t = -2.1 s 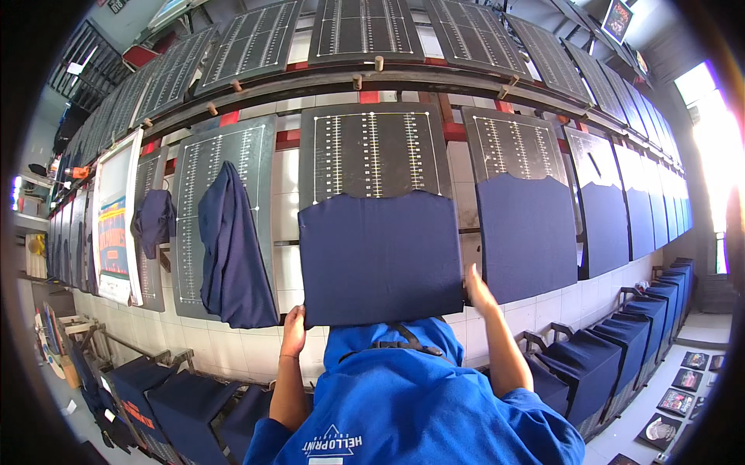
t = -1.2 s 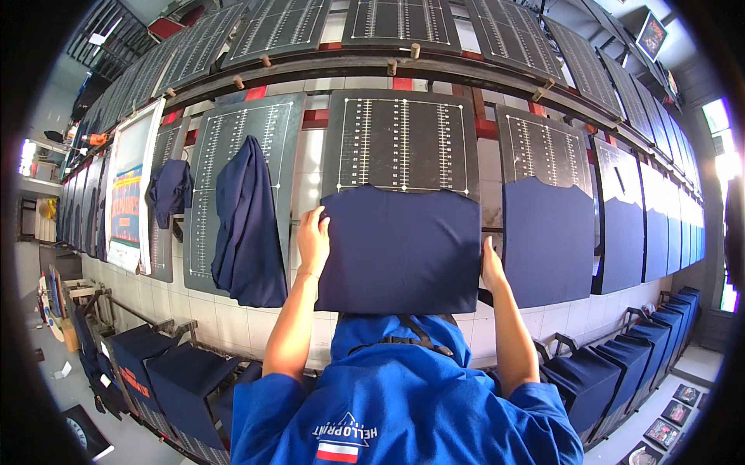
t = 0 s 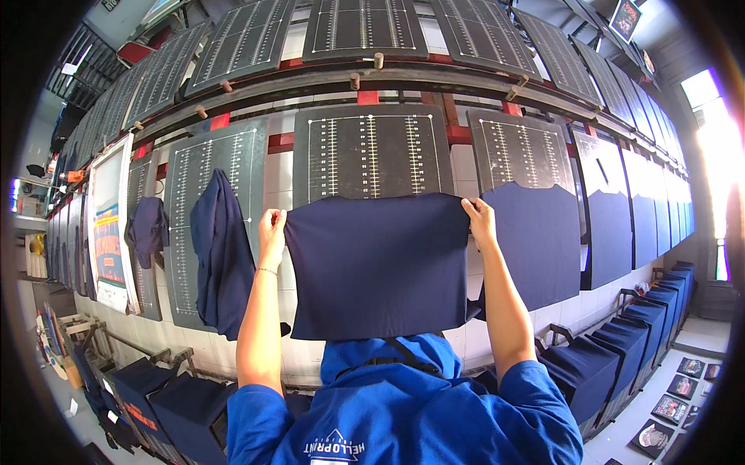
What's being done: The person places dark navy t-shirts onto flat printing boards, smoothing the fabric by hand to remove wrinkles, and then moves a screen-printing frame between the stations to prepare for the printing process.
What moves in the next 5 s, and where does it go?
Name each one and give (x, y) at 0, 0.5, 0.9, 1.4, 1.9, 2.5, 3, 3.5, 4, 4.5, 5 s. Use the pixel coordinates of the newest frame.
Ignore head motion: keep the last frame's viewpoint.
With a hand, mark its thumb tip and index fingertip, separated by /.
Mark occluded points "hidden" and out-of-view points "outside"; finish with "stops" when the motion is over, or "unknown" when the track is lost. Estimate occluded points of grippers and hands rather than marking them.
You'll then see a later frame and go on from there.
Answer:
left hand: (285, 210)/(284, 218) (284, 202)/(283, 210) (286, 203)/(285, 210) (316, 219)/(299, 203) (285, 301)/(292, 307) (283, 242)/(301, 247) (285, 204)/(287, 212) (296, 202)/(292, 203) (290, 286)/(303, 287) (285, 312)/(297, 308) (288, 315)/(301, 316)
right hand: (463, 201)/(461, 204) (460, 195)/(459, 199) (459, 195)/(459, 200) (447, 197)/(458, 181) (469, 308)/(458, 305) (466, 237)/(448, 243) (461, 201)/(457, 204) (462, 200)/(462, 198) (466, 281)/(453, 284) (468, 317)/(460, 316) (420, 302)/(428, 281)

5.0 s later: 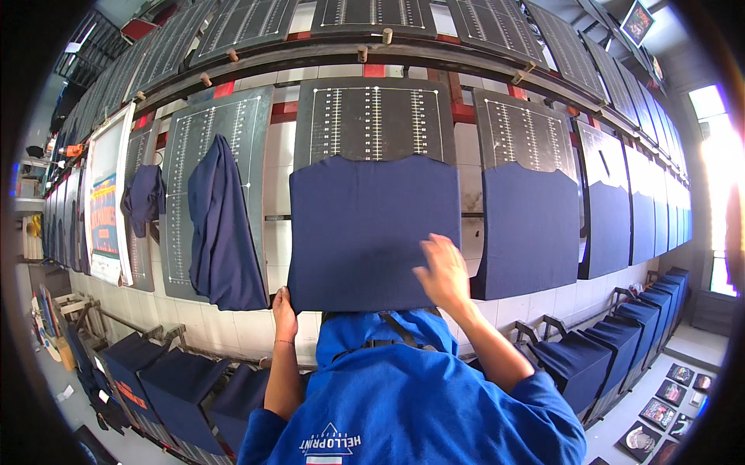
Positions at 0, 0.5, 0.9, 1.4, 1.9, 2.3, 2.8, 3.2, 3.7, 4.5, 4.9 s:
navy t-shirt: (223, 229) (223, 229) (223, 229) (223, 229) (223, 229) (223, 229) (220, 227) (208, 231) (209, 221) (111, 222) (74, 180)
left hand: (282, 287)/(296, 288) (283, 333)/(296, 338) (296, 338)/(305, 341) (359, 300)/(346, 275) (386, 188)/(366, 164) (346, 281)/(330, 254) (224, 260)/(209, 251) (157, 233)/(165, 244) (215, 275)/(216, 272) (78, 218)/(73, 206) (35, 194)/(36, 177)
right hand: (418, 276)/(427, 255) (365, 263)/(355, 228) (331, 284)/(321, 248) (332, 219)/(337, 181) (423, 281)/(415, 248) (406, 213)/(420, 179) (309, 175)/(327, 148) (278, 228)/(280, 231) (222, 267)/(241, 265) (156, 116)/(168, 99) (94, 65)/(110, 24)

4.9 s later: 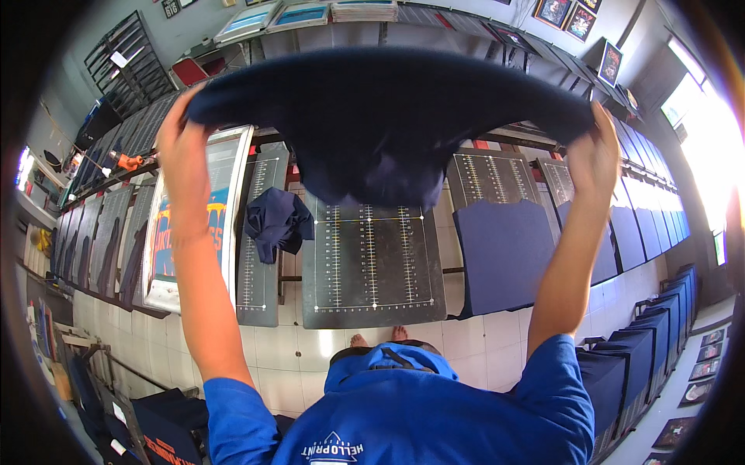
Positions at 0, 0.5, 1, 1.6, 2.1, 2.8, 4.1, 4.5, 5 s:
navy t-shirt: (378, 122) (365, 234) (368, 255) (368, 271) (370, 296) (371, 283) (369, 270) stops
navy t-shirt: (278, 222) (278, 222) (278, 222) (278, 222) (278, 222) (276, 174) (326, 156) stops
left hand: (197, 108)/(206, 89) (275, 283)/(279, 272) (301, 305)/(302, 305) (295, 332)/(303, 337) (302, 356)/(305, 359) (287, 160)/(294, 170) (332, 211)/(325, 213) (333, 205)/(324, 207) (333, 206)/(323, 206)
right hand: (586, 108)/(584, 99) (471, 301)/(469, 292) (447, 299)/(439, 301) (451, 327)/(448, 326) (455, 351)/(456, 354) (450, 298)/(453, 299) (405, 208)/(410, 209) (402, 202)/(407, 202) (401, 202)/(408, 202)

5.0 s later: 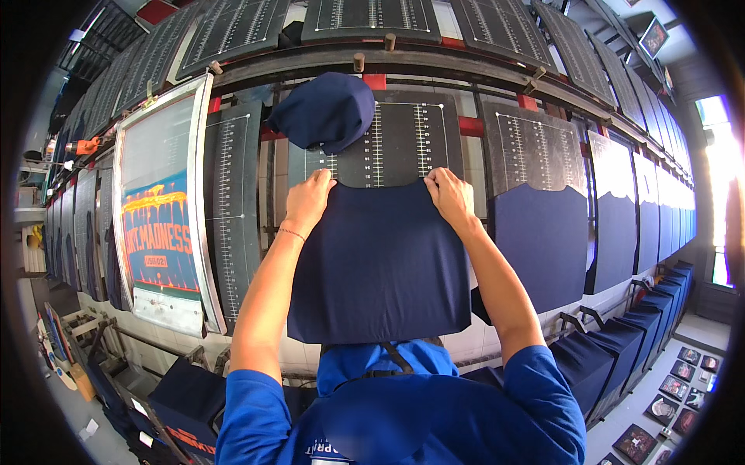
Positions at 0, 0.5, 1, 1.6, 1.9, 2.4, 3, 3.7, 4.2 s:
left hand: (335, 181)/(322, 182) (315, 210)/(300, 187) (288, 312)/(288, 320) (288, 310)/(288, 318) (291, 310)/(295, 317) (289, 332)/(298, 341) (306, 350)/(295, 343) (409, 254)/(390, 225) (329, 197)/(296, 181)
right hand: (428, 179)/(436, 179) (451, 196)/(468, 175) (470, 317)/(463, 313) (469, 316)/(478, 306) (388, 257)/(390, 221) (337, 239)/(338, 201) (296, 336)/(278, 296) (425, 282)/(419, 247) (426, 335)/(427, 299)

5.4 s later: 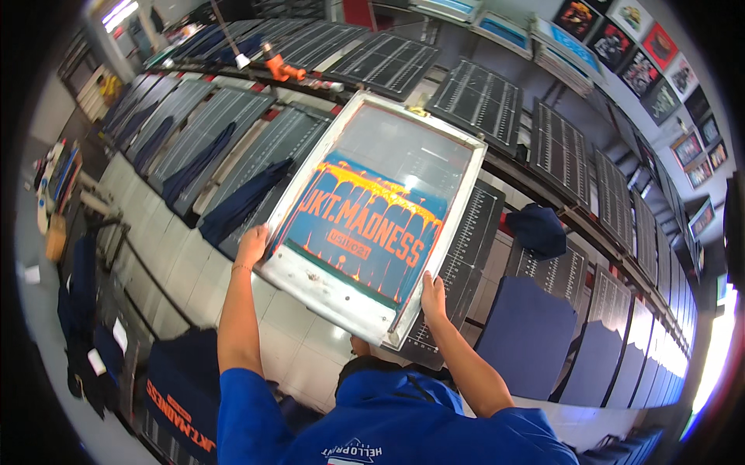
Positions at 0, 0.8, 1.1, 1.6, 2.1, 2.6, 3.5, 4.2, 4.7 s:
navy t-shirt: (537, 229) (537, 229) (537, 229) (537, 229) (537, 229) (551, 234) (514, 281) (536, 214) (427, 353)
screen-printing frame with orange and blue stencil: (372, 215) (516, 266) (579, 330) (587, 331) (577, 326) (600, 330) stops
left hand: (263, 222)/(263, 232) (405, 285)/(417, 291) (534, 357)/(526, 364) (560, 370)/(540, 373) (555, 340)/(545, 339) (571, 233)/(565, 232) (454, 276)/(464, 252) (431, 158)/(478, 159) (353, 362)/(369, 332)
right hand: (427, 273)/(427, 273) (577, 325)/(563, 329) (611, 366)/(601, 370) (616, 362)/(608, 371) (623, 365)/(621, 364) (590, 371)/(586, 367) (596, 257)/(580, 257) (634, 291)/(601, 242) (499, 422)/(496, 381)

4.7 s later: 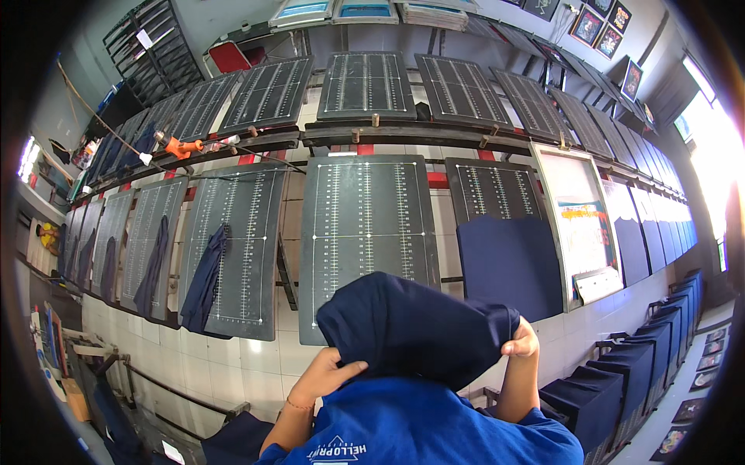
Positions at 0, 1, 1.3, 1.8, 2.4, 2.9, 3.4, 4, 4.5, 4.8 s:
navy t-shirt: (413, 329) (372, 249) (370, 277) (374, 303) (373, 298) (372, 296) (372, 294) (369, 290) stops
left hand: (356, 369)/(358, 337) (271, 273)/(272, 265) (288, 341)/(287, 345) (308, 384)/(301, 385) (299, 348)/(298, 341) (302, 252)/(297, 254) (305, 256)/(302, 260) (298, 241)/(296, 247) (298, 233)/(296, 239) (299, 233)/(296, 239)
right hand: (516, 356)/(491, 322) (476, 276)/(476, 271) (454, 334)/(454, 333) (453, 378)/(454, 379) (459, 334)/(451, 336) (440, 255)/(437, 258) (444, 258)/(447, 260) (440, 236)/(443, 241) (438, 227)/(442, 233) (438, 226)/(442, 231)

